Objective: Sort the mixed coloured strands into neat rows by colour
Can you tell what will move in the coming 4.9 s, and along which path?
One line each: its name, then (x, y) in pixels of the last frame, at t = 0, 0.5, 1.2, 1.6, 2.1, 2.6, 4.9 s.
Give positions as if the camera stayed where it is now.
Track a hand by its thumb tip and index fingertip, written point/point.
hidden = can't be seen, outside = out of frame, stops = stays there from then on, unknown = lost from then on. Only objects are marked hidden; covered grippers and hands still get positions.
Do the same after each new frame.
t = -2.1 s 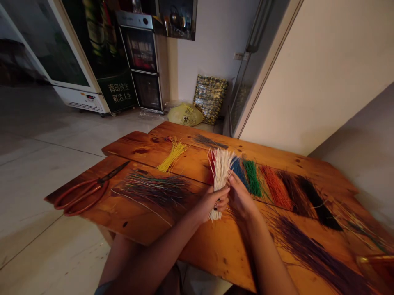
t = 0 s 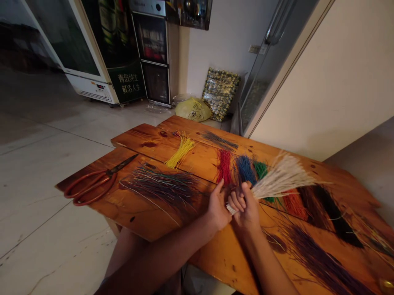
bundle of white strands: (268, 186) (266, 183) (274, 179) (280, 181) (282, 181) (286, 183) hidden
left hand: (224, 182)/(232, 186) (223, 181)/(233, 187) (194, 165)/(195, 160) (190, 186)/(193, 177) (186, 186)/(183, 188) (192, 186)/(197, 179) unknown
right hand: (241, 185)/(242, 197) (228, 187)/(233, 200) (244, 182)/(248, 192) (247, 182)/(251, 192) (249, 181)/(253, 193) (254, 181)/(257, 196) (229, 185)/(233, 195)

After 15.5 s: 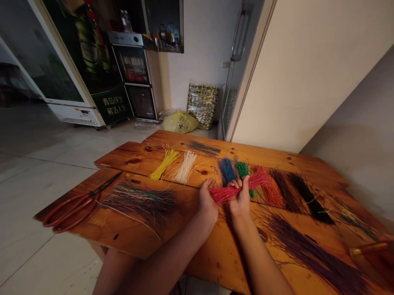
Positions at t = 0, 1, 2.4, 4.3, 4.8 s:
bundle of red strands: (240, 187) (239, 186) (244, 184) (273, 183) (253, 176)
right hand: (248, 176)/(243, 184) (246, 178)/(241, 182) (247, 176)/(243, 178) (259, 177)/(259, 189) (243, 174)/(245, 181)

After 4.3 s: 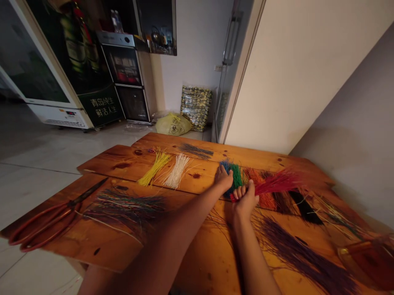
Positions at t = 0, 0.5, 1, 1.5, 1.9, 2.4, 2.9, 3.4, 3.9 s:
bundle of red strands: (263, 187) (244, 179) stops
left hand: (232, 172)/(224, 166) (205, 173)/(205, 171) (189, 166)/(189, 165) (189, 164)/(185, 162) (192, 161)/(188, 160) (197, 160)/(193, 158) (197, 163)/(194, 158) (198, 160)/(195, 155) (198, 164)/(195, 157)
right hand: (250, 180)/(250, 193) (234, 177)/(236, 185) (230, 178)/(232, 185) stops

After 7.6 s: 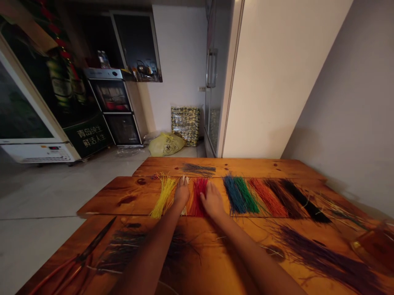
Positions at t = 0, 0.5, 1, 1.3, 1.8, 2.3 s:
right hand: (204, 195)/(210, 183) (224, 201)/(232, 192) (245, 196)/(246, 199) (243, 196)/(248, 197) (247, 194)/(250, 193) (241, 192)/(244, 197)

